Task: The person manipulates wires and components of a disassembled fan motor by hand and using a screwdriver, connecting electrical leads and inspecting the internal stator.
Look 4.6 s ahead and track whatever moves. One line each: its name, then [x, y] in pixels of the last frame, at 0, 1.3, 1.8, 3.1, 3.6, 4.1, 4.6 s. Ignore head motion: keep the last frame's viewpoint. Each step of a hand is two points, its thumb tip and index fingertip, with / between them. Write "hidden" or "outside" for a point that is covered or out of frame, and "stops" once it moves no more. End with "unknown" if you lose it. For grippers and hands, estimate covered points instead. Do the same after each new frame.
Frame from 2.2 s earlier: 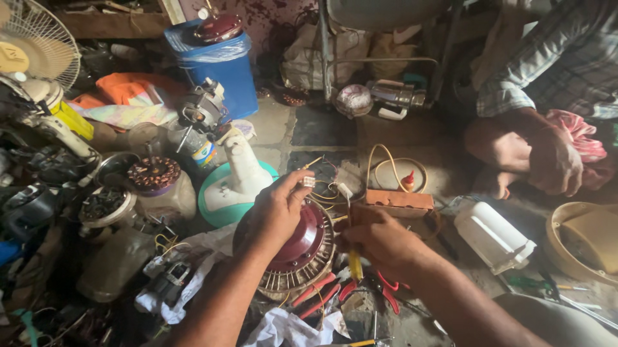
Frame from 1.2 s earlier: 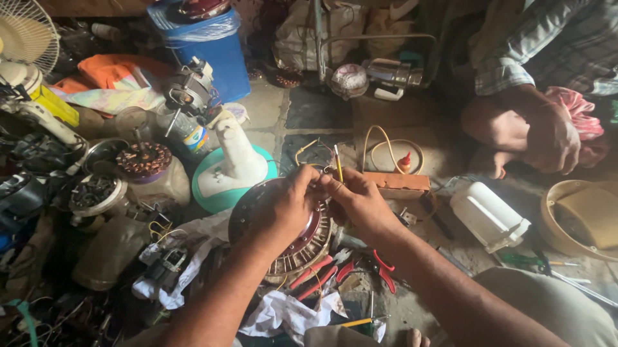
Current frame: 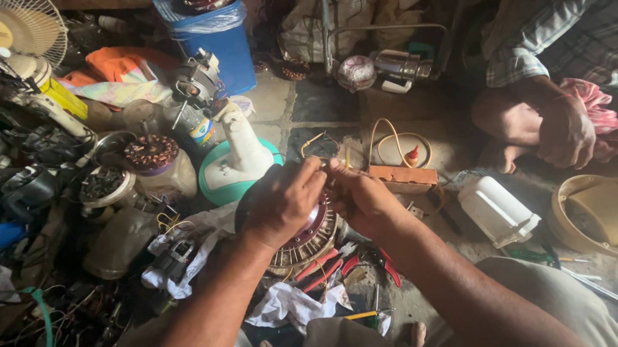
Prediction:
small white terminal block: [324, 164] [341, 157] [336, 155] [329, 161] hidden hidden hidden
yellow-handled screwdriver: [348, 162] [378, 159] [372, 155] [364, 158] [339, 196] [333, 188] [330, 189]
maroon ceiling fan motor: [295, 212] [295, 212] [295, 212] [295, 212] [295, 212] [282, 206] [283, 210]
left hand: [314, 179]/[317, 179] [270, 181]/[258, 180] [265, 211]/[267, 210] [213, 198]/[215, 190] [214, 206]/[215, 209] [216, 213]/[220, 211] [241, 225]/[246, 220]
right hand: [334, 165]/[327, 175] [349, 156]/[353, 162] [346, 155]/[347, 161] [338, 161]/[338, 166] [338, 205]/[338, 205] [320, 188]/[327, 198] [320, 192]/[325, 200]

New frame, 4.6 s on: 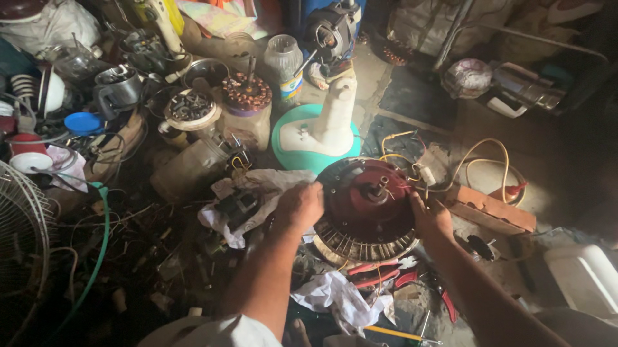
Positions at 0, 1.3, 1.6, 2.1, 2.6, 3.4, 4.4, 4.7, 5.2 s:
small white terminal block: hidden hidden hidden hidden [443, 196] [499, 204] [458, 170] stops
yellow-handled screwdriver: [423, 196] hidden hidden [464, 199] [430, 203] [517, 202] [511, 194] [515, 203] [516, 211]
maroon ceiling fan motor: [367, 200] [487, 221] [454, 241] [394, 206] [378, 205] [406, 210] stops
left hand: [314, 199]/[319, 194] [294, 191]/[292, 191] [322, 181]/[320, 174] [323, 179]/[318, 175] [365, 178]/[369, 169] [361, 169]/[365, 149] [443, 177]/[458, 160] [443, 175]/[459, 161] [448, 175]/[460, 163]
right hand: [412, 195]/[410, 204] [513, 204]/[484, 197] [484, 235]/[461, 234] [448, 193]/[434, 198] [424, 202]/[425, 202] [497, 218]/[493, 210] [513, 206]/[501, 184] [512, 217]/[503, 191] [509, 221]/[501, 196]

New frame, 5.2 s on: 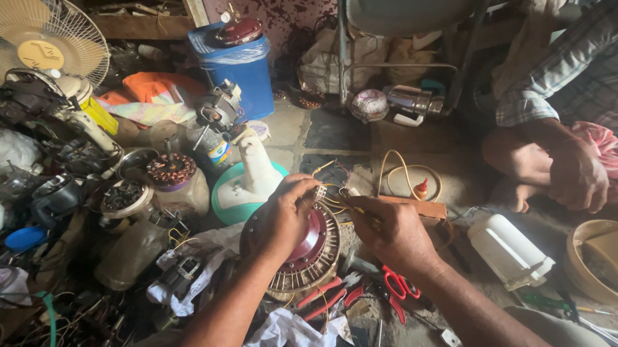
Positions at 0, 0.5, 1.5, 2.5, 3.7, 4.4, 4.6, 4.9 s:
small white terminal block: [320, 193] [322, 198] [324, 199] [336, 202] [339, 198] [338, 205] [347, 268] [362, 297]
yellow-handled screwdriver: [359, 210] [353, 206] [351, 207] [360, 207] [383, 238] [389, 231] [387, 235] [386, 235]
left hand: [313, 196]/[317, 185] [303, 205]/[322, 191] [311, 200]/[323, 191] [320, 208]/[339, 195] [331, 204]/[334, 192] [329, 216]/[328, 206] [348, 276]/[338, 271] [365, 307]/[353, 289]
right hand: [355, 219]/[349, 202] [360, 221]/[347, 204] [363, 211]/[354, 208] [365, 209]/[369, 207] [384, 194]/[369, 187] [388, 191]/[386, 192] [387, 182]/[385, 193] [384, 192]/[375, 189]

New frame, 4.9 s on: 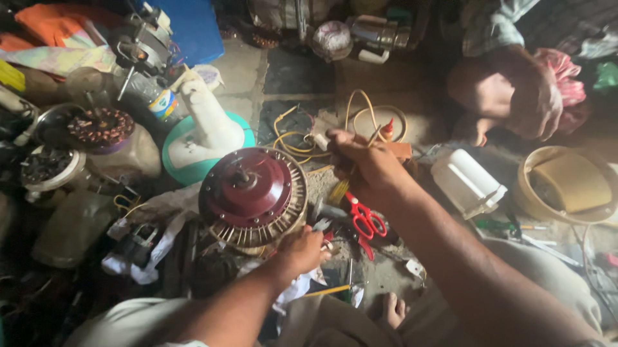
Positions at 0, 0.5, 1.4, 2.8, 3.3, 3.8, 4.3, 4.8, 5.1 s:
small white terminal block: [326, 246] [277, 155] [303, 134] [286, 145] [286, 145] [288, 148] [280, 143] [281, 144] [281, 148]
yellow-handled screwdriver: [344, 183] [340, 181] [313, 203] [314, 209] [312, 211] [314, 211] [315, 204] hidden hidden
left hand: [330, 255]/[318, 240] [282, 170]/[275, 130] [301, 149]/[296, 139] [283, 149]/[281, 138] [284, 149]/[281, 138] [283, 152]/[281, 139] [282, 152]/[273, 138] [283, 153]/[274, 144] [285, 159]/[275, 135]
right hand: [340, 137]/[331, 135] [337, 128]/[329, 134] [306, 146]/[302, 147] [309, 143]/[304, 145] [309, 141]/[306, 152] [306, 142]/[309, 154] [298, 158]/[291, 144] [290, 166]/[289, 144] [292, 162]/[291, 146]

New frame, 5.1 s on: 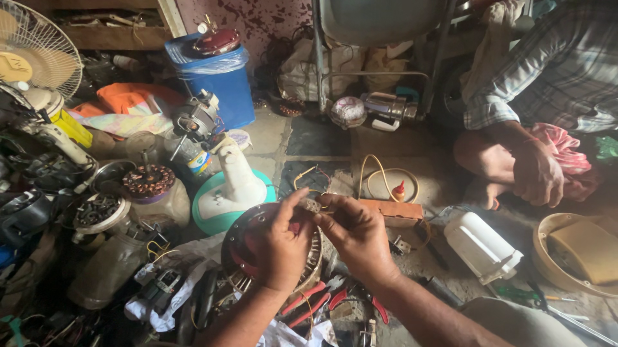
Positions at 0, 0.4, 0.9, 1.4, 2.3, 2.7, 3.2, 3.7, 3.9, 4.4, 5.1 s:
small white terminal block: [310, 205] [314, 208] [316, 212] [311, 219] [317, 233] [315, 241] [323, 237] stops
yellow-handled screwdriver: hidden hidden [356, 251] [369, 241] [376, 262] [372, 270] [358, 283] [356, 281] [356, 281] [357, 280] [361, 274]
left hand: [312, 216]/[306, 195] [312, 218]/[309, 197] [315, 223]/[314, 210] [317, 225]/[312, 212] [328, 236]/[323, 222] [329, 241]/[321, 229] stops
right hand: [319, 219]/[318, 204] [323, 218]/[321, 206] [341, 213]/[332, 209] [376, 206]/[377, 202] [361, 213]/[355, 217] [357, 224]/[353, 223] [350, 239]/[349, 238] [344, 235]/[343, 235] [346, 237]/[343, 234] [345, 235]/[343, 236] [337, 243]/[335, 237]

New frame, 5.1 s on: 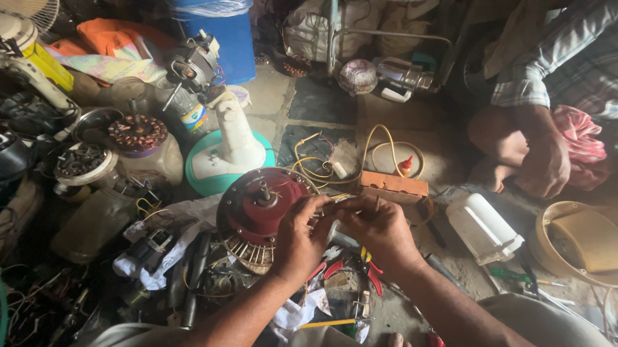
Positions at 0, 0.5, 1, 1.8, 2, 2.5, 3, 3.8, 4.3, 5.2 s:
small white terminal block: [328, 207] [331, 213] [326, 208] [324, 206] [324, 207] [324, 206] [310, 194] [313, 192] [315, 192] [316, 199]
yellow-handled screwdriver: [366, 251] [366, 254] [365, 248] [359, 203] [363, 201] [355, 206] [395, 218] [363, 209] [350, 202] [347, 211]
left hand: [330, 216]/[329, 199] [335, 219]/[334, 203] [330, 214]/[329, 199] [329, 211]/[326, 197] [331, 212]/[328, 197] [331, 210]/[330, 200] [326, 196]/[319, 183] [322, 197]/[315, 183] [322, 200]/[318, 184] [325, 206]/[322, 192]
right hand: [342, 217]/[340, 211] [343, 213]/[346, 214] [342, 211]/[340, 210] [342, 211]/[343, 206] [341, 209]/[344, 206] [338, 209]/[344, 203] [357, 215]/[354, 224] [361, 217]/[355, 197] [362, 216]/[350, 200] [352, 220]/[349, 205]

